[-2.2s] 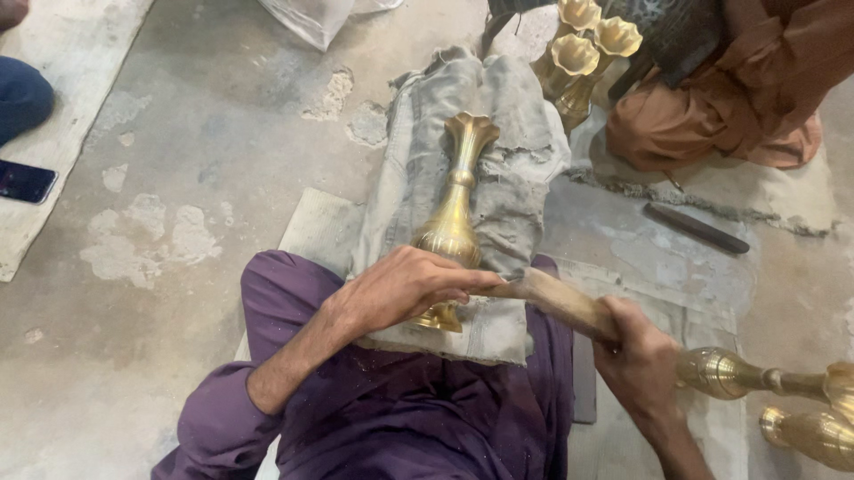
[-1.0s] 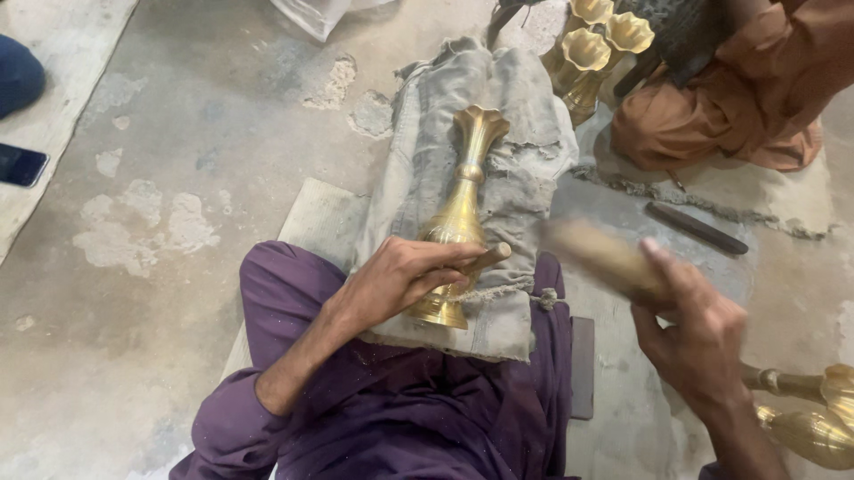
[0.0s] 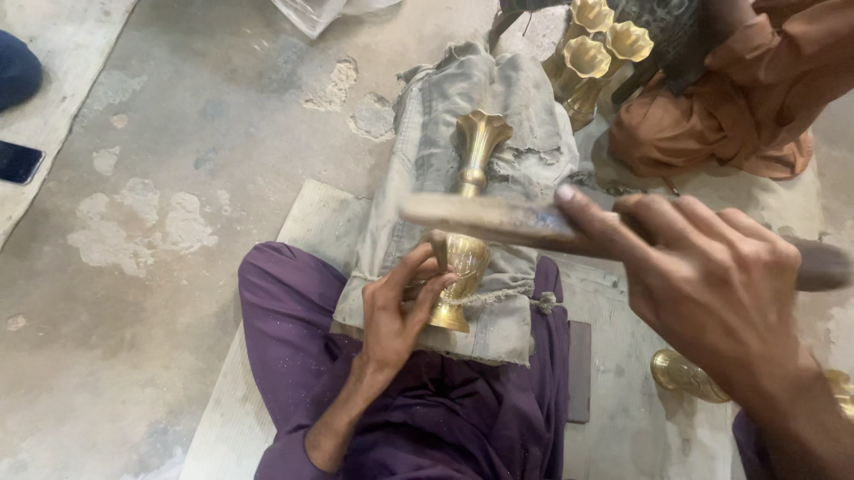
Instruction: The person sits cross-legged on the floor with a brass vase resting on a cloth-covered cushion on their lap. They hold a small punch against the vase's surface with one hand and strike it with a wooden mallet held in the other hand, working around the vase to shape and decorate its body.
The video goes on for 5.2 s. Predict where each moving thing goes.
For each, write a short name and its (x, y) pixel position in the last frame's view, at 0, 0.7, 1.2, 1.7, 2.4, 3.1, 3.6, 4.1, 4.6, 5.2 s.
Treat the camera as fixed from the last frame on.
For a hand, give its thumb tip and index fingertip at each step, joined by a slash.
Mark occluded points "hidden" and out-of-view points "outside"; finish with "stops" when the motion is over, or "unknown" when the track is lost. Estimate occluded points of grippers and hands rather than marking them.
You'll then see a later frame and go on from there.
wooden mallet stick: (621, 237) (633, 262) (550, 242) (552, 232) (616, 259) (610, 281) (604, 270) (618, 265) (607, 272) (566, 281)
small punch: (440, 255) (430, 267) (423, 276) (423, 262) (462, 256) (475, 263) (460, 261) (458, 258) (453, 264) (388, 252)
left hand: (446, 275)/(442, 243) (446, 281)/(425, 257) (441, 279)/(419, 266) (442, 277)/(425, 257) (456, 284)/(461, 240) (458, 289)/(474, 247) (454, 286)/(457, 245) (455, 284)/(456, 244) (450, 285)/(445, 251) (411, 268)/(392, 243)
right hand: (628, 244)/(580, 202) (623, 266)/(564, 225) (587, 251)/(542, 201) (588, 240)/(546, 196) (640, 270)/(608, 216) (629, 303)/(626, 247) (613, 301)/(603, 247) (626, 276)/(606, 229) (627, 281)/(606, 237) (585, 308)/(586, 265)

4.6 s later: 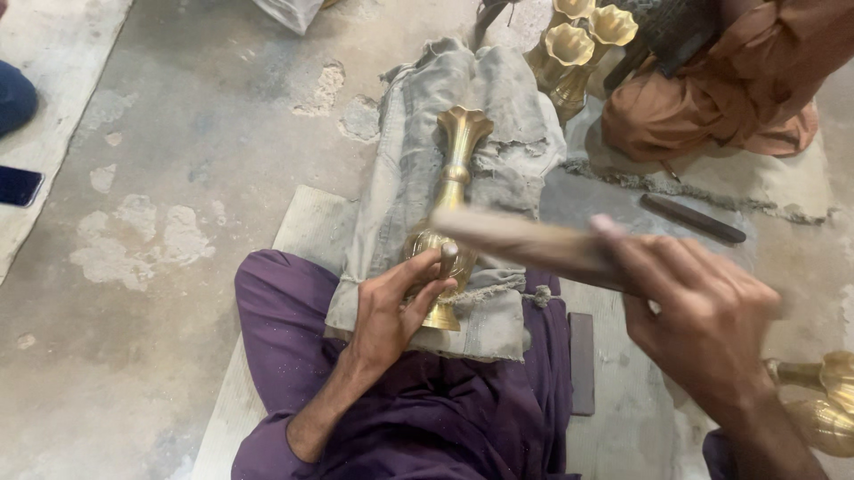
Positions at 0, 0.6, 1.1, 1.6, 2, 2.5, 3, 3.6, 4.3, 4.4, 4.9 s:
wooden mallet stick: (600, 261) (563, 273) (433, 311) (420, 356) (519, 299) (604, 277) (546, 262) (574, 262) (577, 279) (610, 288) (605, 344)
small punch: (447, 261) (382, 253) (374, 236) (362, 242) (385, 235) (453, 234) (468, 243) (474, 249) (487, 259) (493, 264) (502, 293)
left hand: (445, 283)/(439, 249) (406, 268)/(386, 244) (402, 249)/(370, 227) (390, 249)/(361, 231) (407, 252)/(380, 215) (447, 266)/(451, 210) (452, 268)/(467, 221) (458, 276)/(475, 228) (463, 283)/(491, 244) (468, 285)/(499, 250) (467, 293)/(511, 276)
right hand: (622, 270)/(597, 226) (583, 299)/(581, 255) (463, 341)/(467, 307) (460, 359)/(440, 323) (499, 325)/(510, 304) (514, 311)/(525, 303) (536, 307)/(557, 268) (592, 295)/(609, 233) (594, 314)/(610, 263) (590, 313)/(613, 269) (570, 336)/(588, 317)

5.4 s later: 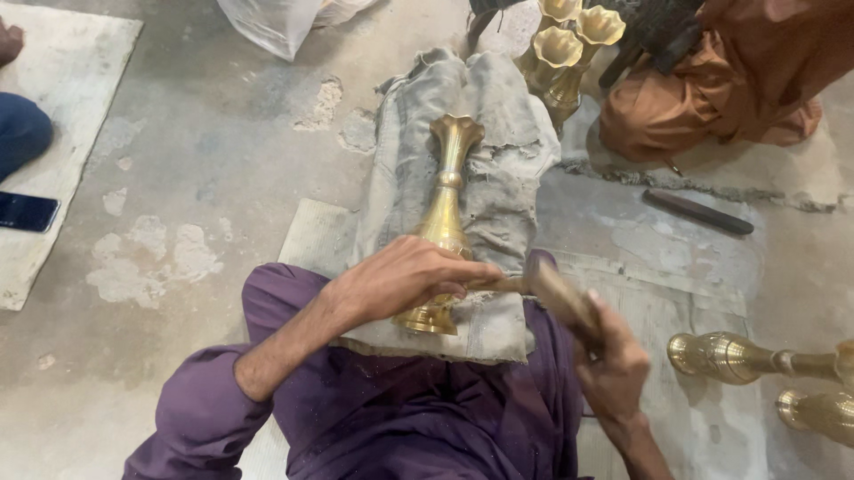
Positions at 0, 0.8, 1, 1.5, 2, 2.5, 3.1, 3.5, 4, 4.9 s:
wooden mallet stick: (574, 311) (609, 279) (595, 277) (612, 286) (636, 294) (601, 303) (622, 323) (701, 329) (576, 224) (595, 226)
small punch: (496, 284) (479, 263) (480, 262) (484, 271) (484, 279) (492, 283) (485, 293) (459, 247) (462, 245) (470, 252)
left hand: (458, 300)/(496, 273) (460, 288)/(481, 244) (461, 288)/(481, 243) (463, 294)/(487, 255) (464, 300)/(489, 267) (463, 305)/(491, 271) (459, 308)/(489, 281) (455, 275)/(457, 230) (453, 274)/(460, 229) (457, 279)/(467, 231)
right hand: (582, 330)/(601, 297) (619, 299)/(632, 252) (622, 300)/(623, 254) (620, 308)/(628, 260) (615, 315)/(628, 267) (614, 321)/(630, 280) (606, 322)/(615, 287) (576, 335)/(605, 315) (559, 306)/(572, 273) (586, 273)/(606, 241)

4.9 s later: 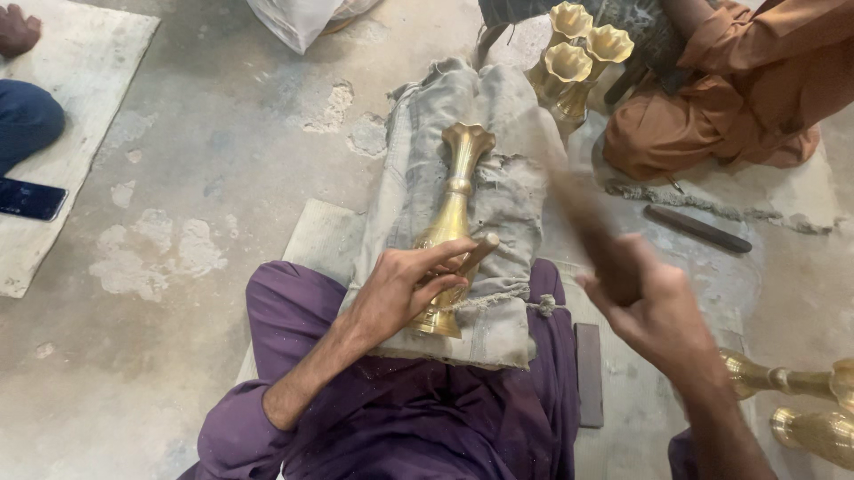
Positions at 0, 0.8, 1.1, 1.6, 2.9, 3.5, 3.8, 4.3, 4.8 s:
wooden mallet stick: (598, 237) (593, 299) (578, 308) (586, 323) (592, 336) (622, 373) (571, 331) (633, 311) (580, 243)
small punch: (474, 259) (493, 280) (496, 286) (497, 300) (481, 290) (485, 315) (486, 301) (460, 248) (459, 251)
left hand: (460, 284)/(472, 237) (470, 300)/(500, 267) (465, 304)/(499, 275) (464, 313)/(506, 287) (455, 305)/(490, 281) (453, 307)/(495, 303) (455, 308)/(486, 302) (458, 277)/(459, 233) (457, 277)/(460, 234)
right hand: (587, 284)/(608, 253) (583, 321)/(603, 301) (583, 335)/(600, 314) (581, 344)/(599, 327) (566, 347)/(595, 335) (590, 342)/(607, 339) (584, 347)/(598, 326) (519, 335)/(533, 310) (594, 288)/(611, 231)

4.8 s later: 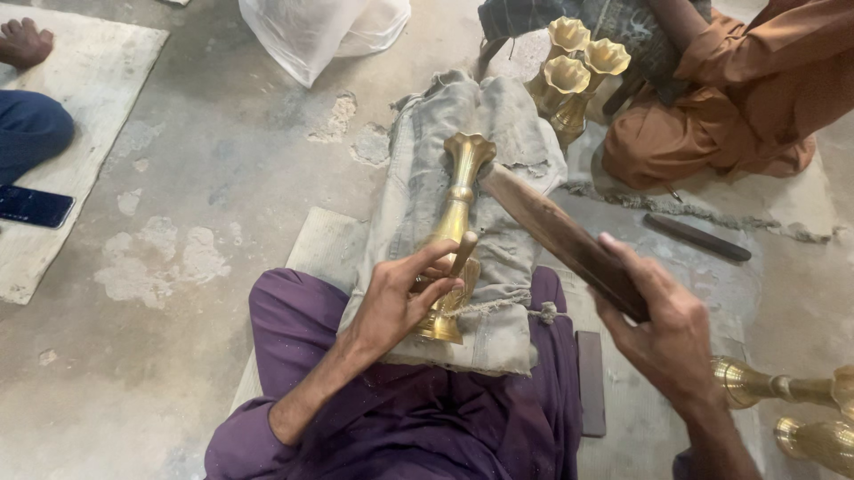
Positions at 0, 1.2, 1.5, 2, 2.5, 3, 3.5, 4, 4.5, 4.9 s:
wooden mallet stick: (580, 251) (600, 266) (612, 274) (614, 278) (607, 279) (603, 289) (541, 312) (575, 330) (577, 314) (610, 301)
small punch: (460, 259) (465, 268) (466, 268) (465, 274) (438, 284) (456, 278) (506, 302) (507, 301) (495, 284) (485, 277)
left hand: (458, 284)/(462, 242) (456, 293)/(461, 252) (457, 296)/(464, 254) (458, 296)/(464, 258) (441, 298)/(431, 267) (459, 297)/(459, 263) (472, 317)/(506, 290) (473, 312)/(509, 289) (470, 307)/(495, 269) (468, 303)/(484, 260)
right hand: (594, 295)/(611, 239) (617, 298)/(610, 239) (629, 298)/(613, 240) (623, 290)/(599, 243) (625, 282)/(576, 241) (628, 299)/(603, 251) (557, 349)/(562, 304) (574, 357)/(596, 332) (591, 348)/(604, 310) (590, 330)/(609, 291)

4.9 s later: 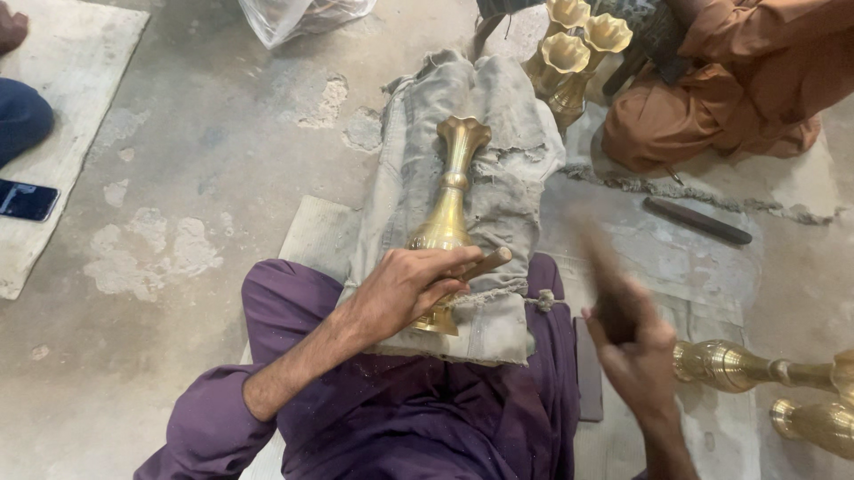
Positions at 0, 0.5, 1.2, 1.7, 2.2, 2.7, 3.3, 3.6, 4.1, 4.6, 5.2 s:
wooden mallet stick: (608, 287) (625, 310) (588, 329) (541, 290) (576, 296) (586, 320) (648, 348) (575, 335) (443, 328) (455, 311) (435, 352)
small punch: (482, 265) (494, 275) (487, 270) (477, 268) (483, 279) (492, 285) hidden hidden hidden (352, 250) (399, 235)
left hand: (465, 292)/(481, 248) (470, 299)/(496, 259) (464, 296)/(490, 259) (458, 292)/(482, 252) (460, 297)/(491, 262) (462, 306)/(490, 271) (371, 479)/(360, 449) (386, 478)/(381, 453) (383, 466)/(379, 443) (356, 255)/(367, 243) (410, 264)/(395, 208)
right hand: (588, 316)/(608, 277) (593, 325)/(616, 294) (570, 354)/(591, 332) (565, 333)/(563, 279) (600, 324)/(608, 280) (585, 334)/(598, 306) (574, 361)/(600, 341) (528, 361)/(540, 342) (470, 359)/(478, 318) (466, 343)/(475, 316) (474, 363)/(456, 323)

